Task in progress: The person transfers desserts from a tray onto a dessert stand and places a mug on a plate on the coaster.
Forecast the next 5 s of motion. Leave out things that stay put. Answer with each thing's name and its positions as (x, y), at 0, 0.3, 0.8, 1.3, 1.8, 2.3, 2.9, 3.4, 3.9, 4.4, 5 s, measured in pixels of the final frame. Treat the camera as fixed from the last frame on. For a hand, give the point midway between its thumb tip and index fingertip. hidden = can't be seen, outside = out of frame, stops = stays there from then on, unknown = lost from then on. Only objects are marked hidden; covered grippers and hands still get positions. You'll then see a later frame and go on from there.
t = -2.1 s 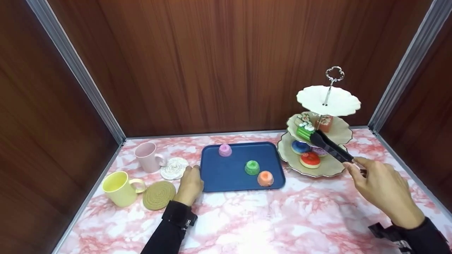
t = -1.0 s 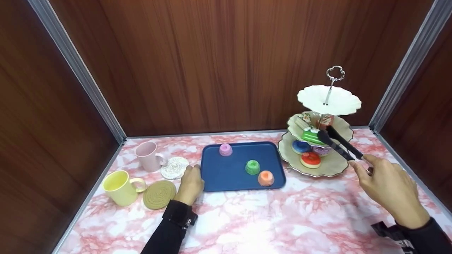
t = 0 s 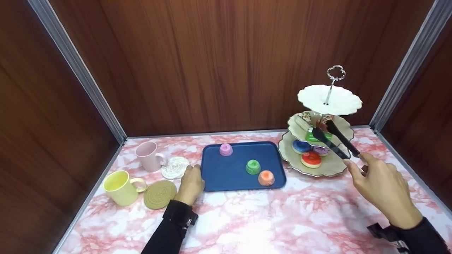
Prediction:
black tongs: (342, 145) (337, 145) (328, 150) (316, 154) (306, 162) (297, 172) (292, 179) (288, 184) (288, 184) (288, 184) (290, 178)
right hand: (353, 161) (349, 162) (340, 163) (329, 165) (321, 173) (312, 179) (304, 186) (301, 191) (300, 191) (300, 191) (304, 188)

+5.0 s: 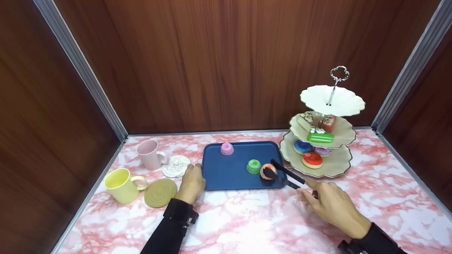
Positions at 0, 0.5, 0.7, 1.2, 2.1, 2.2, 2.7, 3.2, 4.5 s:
black tongs: (291, 179) (293, 175) (294, 172) (299, 165) (299, 142) (300, 139) (312, 122) (322, 108) (335, 102)
small orange round cake: (268, 171) (269, 166) (270, 163) (274, 154) (275, 128) (276, 125) (287, 105) (300, 92) (322, 93)
right hand: (305, 189) (304, 183) (305, 180) (311, 171) (313, 150) (315, 147) (324, 130) (334, 126) (346, 113)

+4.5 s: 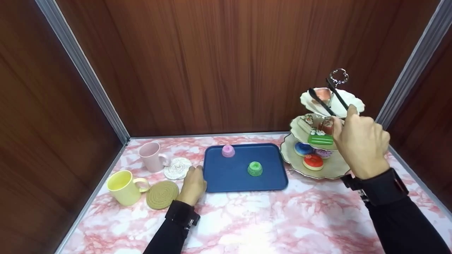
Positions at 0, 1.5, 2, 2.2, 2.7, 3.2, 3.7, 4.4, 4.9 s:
black tongs: (335, 104) (320, 111) (302, 125) (294, 131) (282, 144) (274, 154) (270, 168) (272, 170) (273, 171)
right hand: (345, 115) (329, 127) (314, 135) (306, 142) (295, 151) (286, 160) (283, 171) (283, 172) (287, 174)

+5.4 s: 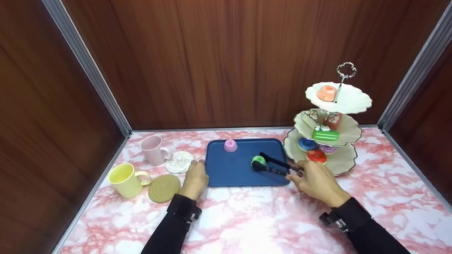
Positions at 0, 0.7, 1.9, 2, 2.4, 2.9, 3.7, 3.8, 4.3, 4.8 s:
black tongs: (277, 167) (281, 156) (308, 128) (311, 126) (325, 118) (351, 113) (370, 112) (370, 112) (374, 110) (371, 107)
small green round cake: (258, 162) (261, 149) (284, 114) (287, 111) (302, 100) (330, 91) (350, 92) (350, 93) (357, 92) (348, 95)
right hand: (294, 172) (296, 161) (324, 140) (328, 138) (341, 133) (367, 127) (387, 124) (386, 124) (389, 121) (387, 114)

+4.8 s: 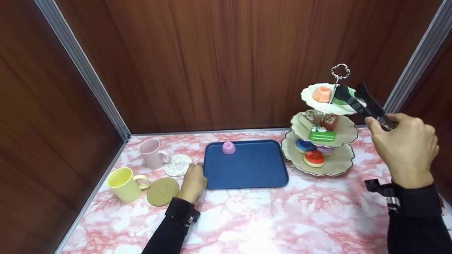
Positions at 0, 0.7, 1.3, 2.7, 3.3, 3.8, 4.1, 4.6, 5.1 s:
black tongs: (365, 108) (359, 112) (338, 114) (274, 147) (252, 154) (246, 153) (242, 152) (242, 151) (246, 152)
right hand: (381, 115) (376, 125) (355, 128) (287, 154) (266, 159) (259, 157) (254, 155) stops

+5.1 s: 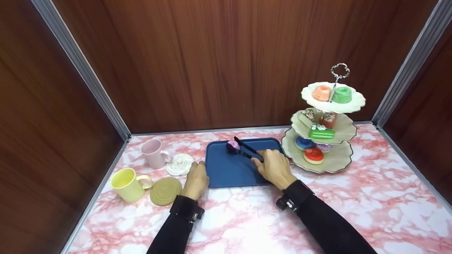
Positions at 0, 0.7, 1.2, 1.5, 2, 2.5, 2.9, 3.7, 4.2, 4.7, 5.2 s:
black tongs: (247, 150) (256, 148) (266, 143) (274, 138) (293, 130) (317, 120) (322, 117) (351, 115) (348, 114) (336, 114) (313, 119)
small pink round cake: (233, 146) (240, 141) (248, 132) (254, 127) (271, 116) (295, 102) (300, 98) (333, 97) (328, 103) stops
right hand: (257, 154) (268, 153) (279, 148) (287, 145) (305, 139) (330, 130) (336, 128) (362, 126) (361, 124) (348, 125) (326, 130)

